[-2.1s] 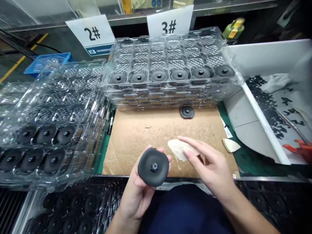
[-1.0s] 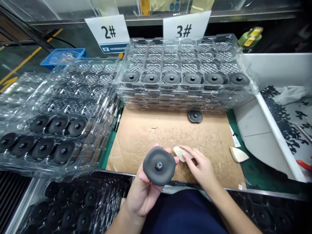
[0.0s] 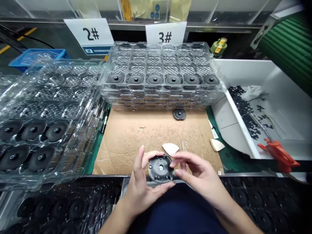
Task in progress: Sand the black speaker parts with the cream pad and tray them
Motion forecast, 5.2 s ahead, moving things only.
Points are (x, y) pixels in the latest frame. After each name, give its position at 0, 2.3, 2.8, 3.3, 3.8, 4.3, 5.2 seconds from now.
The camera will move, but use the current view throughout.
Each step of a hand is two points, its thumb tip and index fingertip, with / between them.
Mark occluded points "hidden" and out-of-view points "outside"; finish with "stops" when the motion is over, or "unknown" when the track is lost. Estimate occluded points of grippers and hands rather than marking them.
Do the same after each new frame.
black oval speaker part: (161, 168) outside hidden hidden hidden hidden hidden
black oval speaker part: hidden outside outside outside (308, 28) (198, 122) (149, 161)
right hand: (176, 171)/(172, 158) outside (199, 164)/(193, 161) (219, 137)/(210, 129) (281, 30)/outside (186, 120)/(185, 112) (162, 166)/(145, 171)

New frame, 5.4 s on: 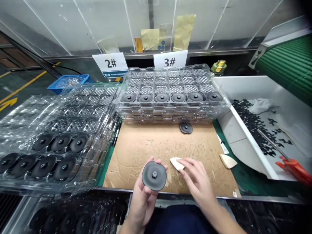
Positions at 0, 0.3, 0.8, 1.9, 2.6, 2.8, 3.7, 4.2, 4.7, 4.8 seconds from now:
black oval speaker part: (154, 175) (153, 179) (153, 182) (159, 177) (160, 172) (161, 170) (162, 169) (162, 184) (169, 181) (170, 181)
cream wedge-shaped sanding pad: (177, 163) (176, 163) (179, 154) (157, 170) (174, 174) (174, 174) (152, 179) (154, 170) (166, 196) (169, 171)
left hand: (148, 186)/(151, 160) (145, 192)/(148, 165) (144, 196)/(147, 165) (153, 186)/(154, 162) (152, 177)/(155, 157) (152, 170)/(156, 155) (165, 179)/(160, 161) (166, 180)/(163, 163) unknown
right hand: (181, 172)/(175, 162) (178, 168)/(173, 158) (182, 157)/(177, 150) (176, 172)/(162, 168) (177, 171)/(171, 166) (177, 171)/(172, 166) (169, 183)/(155, 173) (169, 173)/(157, 167) (193, 188)/(174, 200) (187, 175)/(171, 175)

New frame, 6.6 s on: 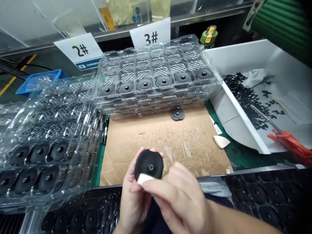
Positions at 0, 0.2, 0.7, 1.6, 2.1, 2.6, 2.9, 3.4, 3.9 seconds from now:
black oval speaker part: (149, 167) (147, 173) (158, 169) (164, 181) (159, 176) (147, 158) (151, 171) (146, 168) (150, 172)
cream wedge-shaped sanding pad: (146, 180) (139, 150) (165, 149) (165, 168) (160, 157) (149, 156) (143, 155) (156, 172) (165, 149)
left hand: (148, 167)/(146, 150) (146, 171)/(146, 155) (143, 167)/(155, 149) (149, 179)/(162, 156) (149, 178)/(162, 161) (135, 163)/(144, 147) (148, 164)/(152, 149) (136, 178)/(142, 153) (134, 179)/(149, 155)
right hand: (158, 186)/(141, 173) (151, 173)/(138, 155) (178, 153)/(164, 147) (189, 172)/(169, 164) (169, 158)/(152, 160) (169, 154)/(162, 152) (162, 159)/(151, 145) (163, 176)/(148, 170) (170, 147)/(164, 141)

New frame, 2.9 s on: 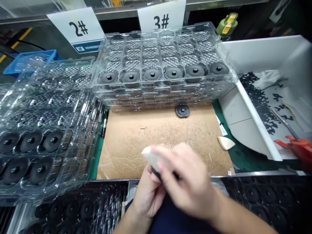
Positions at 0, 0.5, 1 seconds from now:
cream wedge-shaped sanding pad: (152, 157) (166, 176) (169, 148)
left hand: (155, 165)/(158, 148) (142, 181)/(148, 152) (141, 181)/(155, 155)
right hand: (173, 162)/(162, 145) (173, 180)/(157, 173) (175, 147)/(169, 140)

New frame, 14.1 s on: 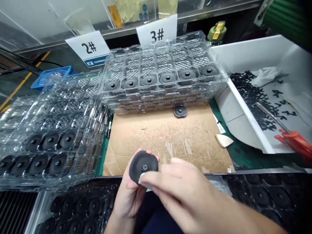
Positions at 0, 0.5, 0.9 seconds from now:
black oval speaker part: (144, 168) (148, 176) hidden
cream wedge-shaped sanding pad: (145, 181) (150, 161) (122, 191)
left hand: (146, 173)/(145, 153) (139, 177)/(146, 156) unknown
right hand: (150, 186)/(133, 179) (163, 175)/(148, 171) (133, 188)/(122, 189)

